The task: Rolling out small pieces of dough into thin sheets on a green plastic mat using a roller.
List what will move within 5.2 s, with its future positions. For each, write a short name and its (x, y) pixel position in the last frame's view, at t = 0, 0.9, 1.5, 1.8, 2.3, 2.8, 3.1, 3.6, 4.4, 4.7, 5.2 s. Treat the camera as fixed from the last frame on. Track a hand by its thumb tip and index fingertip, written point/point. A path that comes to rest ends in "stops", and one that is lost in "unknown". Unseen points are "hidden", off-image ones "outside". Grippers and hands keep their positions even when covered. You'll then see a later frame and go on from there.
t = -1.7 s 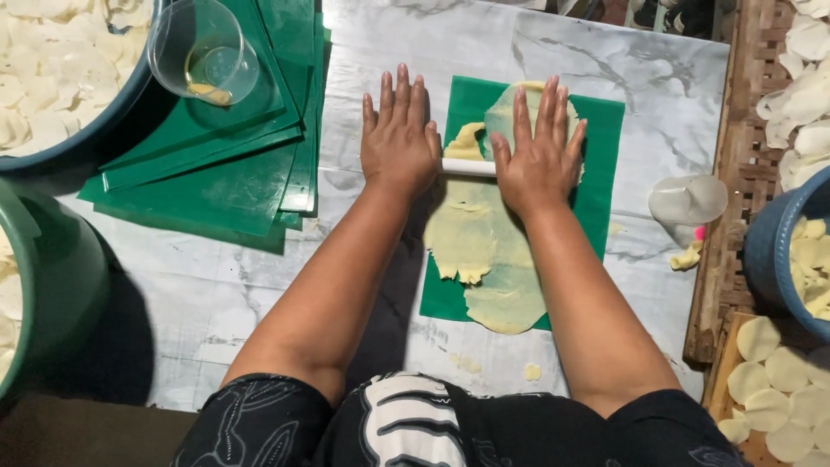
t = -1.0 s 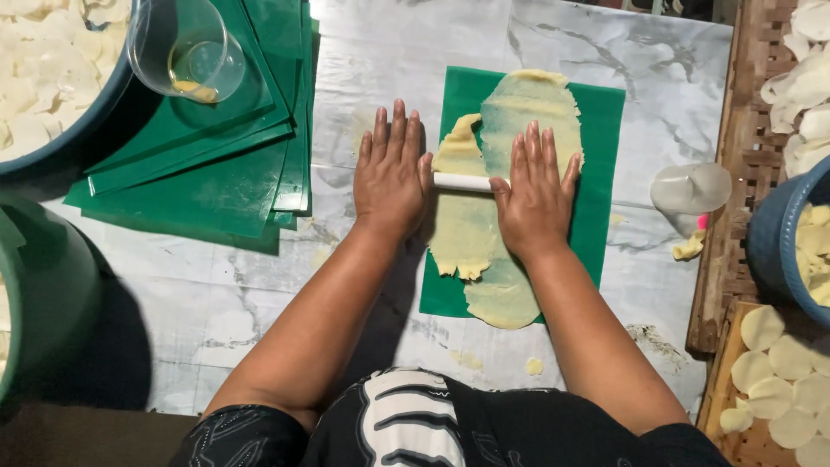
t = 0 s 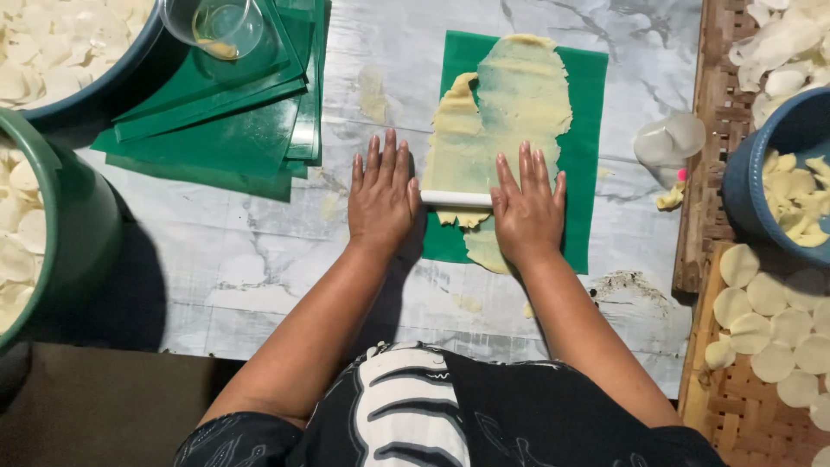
white rolling pin: (459, 198) (471, 168) (477, 130) (481, 135) (478, 118) (471, 107) (473, 118) (555, 148) (469, 100) (469, 100) (468, 114)
pale yellow dough sheet: (497, 145) (497, 145) (497, 145) (499, 159) (482, 152) (482, 152) (486, 157) (504, 147) (483, 141) stops
left hand: (416, 180)/(404, 142) (437, 155)/(417, 118) (456, 66)/(446, 67) (464, 89)/(463, 85) (446, 76)/(433, 43) (441, 60)/(425, 29) (459, 77)/(459, 59) (467, 95)/(470, 93) (441, 70)/(426, 37) (447, 69)/(433, 32) (434, 105)/(421, 63)
right hand: (493, 190)/(498, 157) (500, 159)/(527, 121) (507, 97)/(518, 104) (492, 148)/(497, 128) (482, 127)/(494, 87) (476, 76)/(499, 39) (493, 136)/(490, 112) (576, 173)/(577, 151) (477, 85)/(502, 55) (482, 90)/(504, 60) (486, 122)/(504, 82)

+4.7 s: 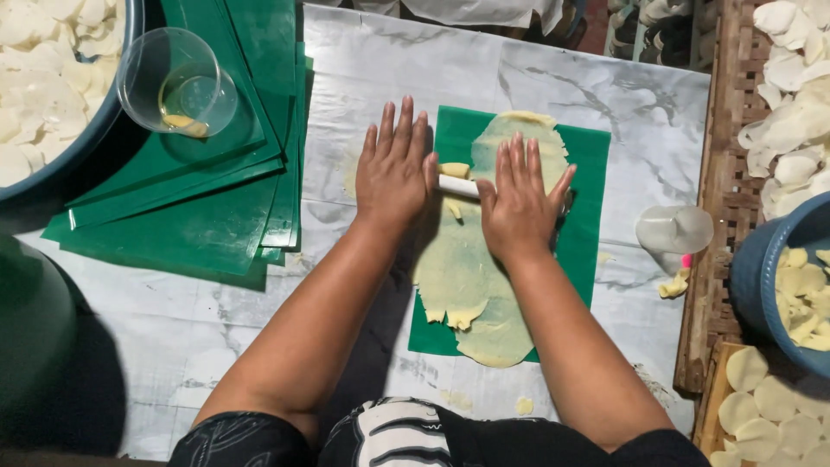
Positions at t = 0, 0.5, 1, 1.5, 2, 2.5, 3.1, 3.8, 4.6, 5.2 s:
white rolling pin: (462, 187) (461, 204) (467, 170) (473, 213) (471, 174) (468, 172) (462, 162) (462, 165) (455, 201) (460, 232)
left hand: (438, 155)/(424, 114) (424, 193)/(410, 147) (426, 128)/(414, 85) (457, 174)/(460, 155) (432, 143)/(424, 115) (436, 141)/(422, 98) (428, 132)/(413, 89) (424, 141)/(408, 103) (412, 168)/(396, 128) (421, 164)/(400, 123)
right hand: (476, 180)/(501, 144) (480, 215)/(500, 172) (488, 140)/(510, 100) (494, 231)/(497, 210) (487, 186)/(495, 147) (487, 169)/(510, 132) (485, 158)/(508, 118) (480, 172)/(505, 128) (482, 192)/(508, 153) (494, 186)/(518, 147)

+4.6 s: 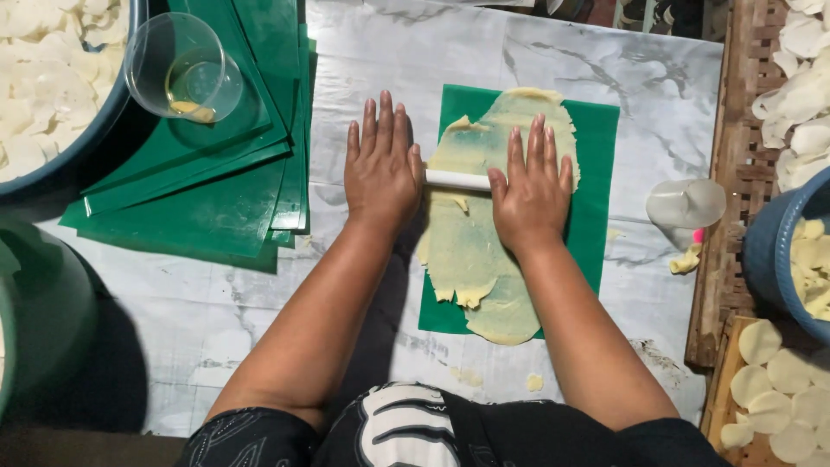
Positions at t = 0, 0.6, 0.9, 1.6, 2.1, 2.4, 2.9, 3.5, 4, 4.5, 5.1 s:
white rolling pin: (462, 180) (468, 211) (463, 243) (463, 270) (466, 291) (468, 263) (474, 237) (444, 233) (470, 306) (462, 302) (460, 310)
pale yellow dough sheet: (482, 218) (482, 218) (482, 218) (482, 218) (482, 218) (482, 218) (482, 218) (505, 215) stops
left hand: (418, 147)/(401, 107) (427, 142)/(405, 102) (417, 222)/(401, 179) (412, 244)/(399, 201) (415, 290)/(402, 247) (422, 237)/(404, 197) (432, 323)/(420, 307) (443, 277)/(436, 276) (423, 276)/(411, 239) (414, 277)/(393, 237) (411, 296)/(393, 257)
right hand: (489, 170)/(515, 129) (501, 164)/(525, 123) (493, 241)/(515, 200) (497, 256)/(509, 219) (489, 299)/(518, 260) (492, 242)/(515, 205) (492, 312)/(506, 297) (476, 290)/(490, 284) (491, 322)/(491, 290) (486, 304)/(502, 261) (487, 318)/(504, 276)

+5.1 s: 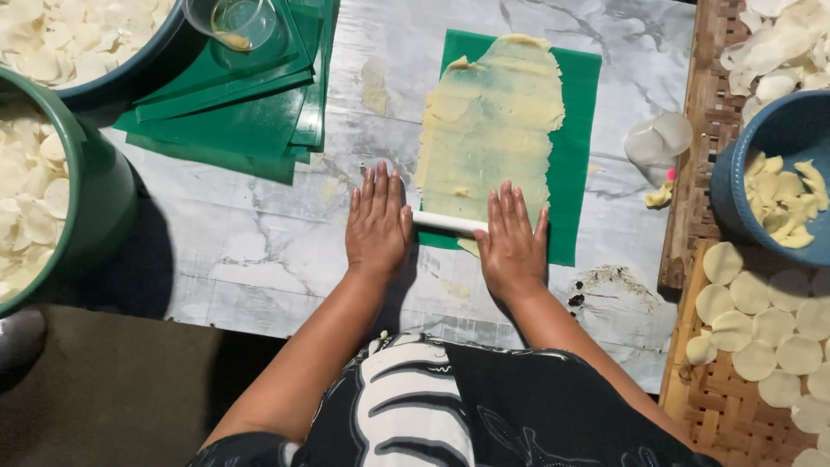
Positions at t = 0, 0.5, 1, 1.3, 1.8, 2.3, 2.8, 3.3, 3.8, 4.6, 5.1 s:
white rolling pin: (451, 223) (454, 219) (469, 182) (460, 200) (457, 204) (457, 204) (454, 215) (454, 237) (449, 239) (457, 184) (463, 159)
left hand: (409, 209)/(394, 174) (408, 194)/(395, 160) (427, 128)/(414, 86) (421, 170)/(410, 131) (419, 175)/(407, 139) (416, 167)/(403, 132) (420, 167)/(400, 131) (409, 193)/(398, 159) (405, 208)/(396, 170) (426, 132)/(414, 96) (426, 145)/(415, 110)
right hand: (475, 231)/(492, 193) (479, 237)/(482, 221) (502, 142)/(514, 114) (486, 184)/(506, 151) (484, 188)/(504, 155) (481, 181)/(502, 151) (476, 219)/(485, 192) (477, 253)/(479, 223) (465, 248)/(490, 209) (474, 154)/(494, 121) (468, 168)/(497, 131)

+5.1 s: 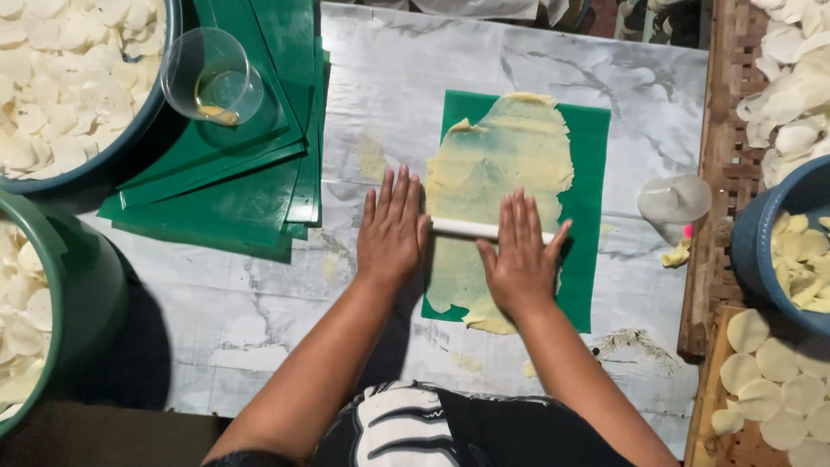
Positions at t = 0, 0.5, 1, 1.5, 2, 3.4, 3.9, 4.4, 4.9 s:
white rolling pin: (469, 230) (470, 175) (466, 158) (464, 156) (467, 135) (463, 140) (461, 133) (462, 121) (461, 129)
left hand: (430, 216)/(417, 178) (431, 98)/(414, 61) (426, 127)/(412, 84) (428, 122)/(412, 81) (429, 84)/(413, 47) (435, 141)/(437, 125) (434, 129)/(430, 95) (433, 99)/(424, 65) (433, 119)/(425, 85)
right hand: (476, 240)/(504, 199) (490, 121)/(512, 89) (491, 131)/(506, 93) (486, 138)/(513, 100) (486, 99)/(512, 61) (500, 124)/(508, 104) (491, 119)/(504, 84) (486, 92)/(510, 53) (479, 117)/(503, 80)

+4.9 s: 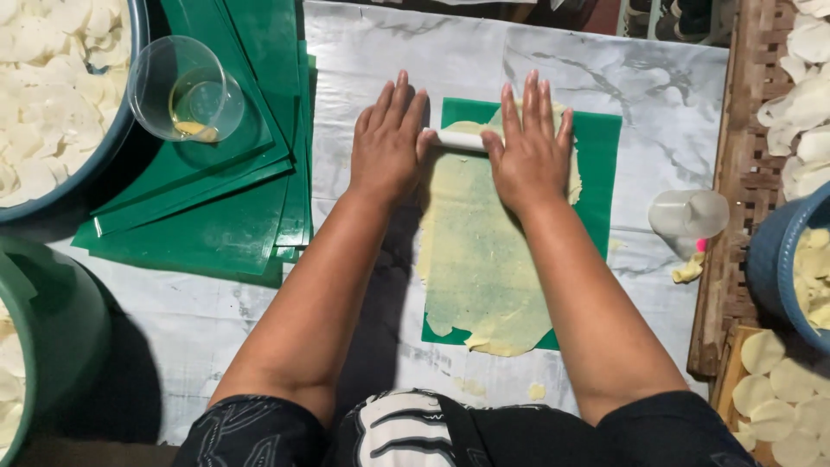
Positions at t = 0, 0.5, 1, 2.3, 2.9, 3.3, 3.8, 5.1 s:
white rolling pin: (463, 140) (465, 238) (469, 249) (465, 323) (465, 332) (479, 237) (475, 174) (470, 112)
left hand: (432, 130)/(422, 92) (426, 240)/(433, 224) (430, 212)/(419, 168) (415, 315)/(406, 272) (396, 321)/(415, 304) (436, 241)/(427, 200) (430, 113)/(415, 74) (436, 55)/(412, 9)
right hand: (482, 129)/(507, 86) (509, 257)/(494, 232) (501, 227)/(521, 186) (494, 329)/(513, 288) (511, 352)/(502, 336) (500, 259)/(527, 219) (504, 130)/(534, 87) (485, 70)/(525, 21)

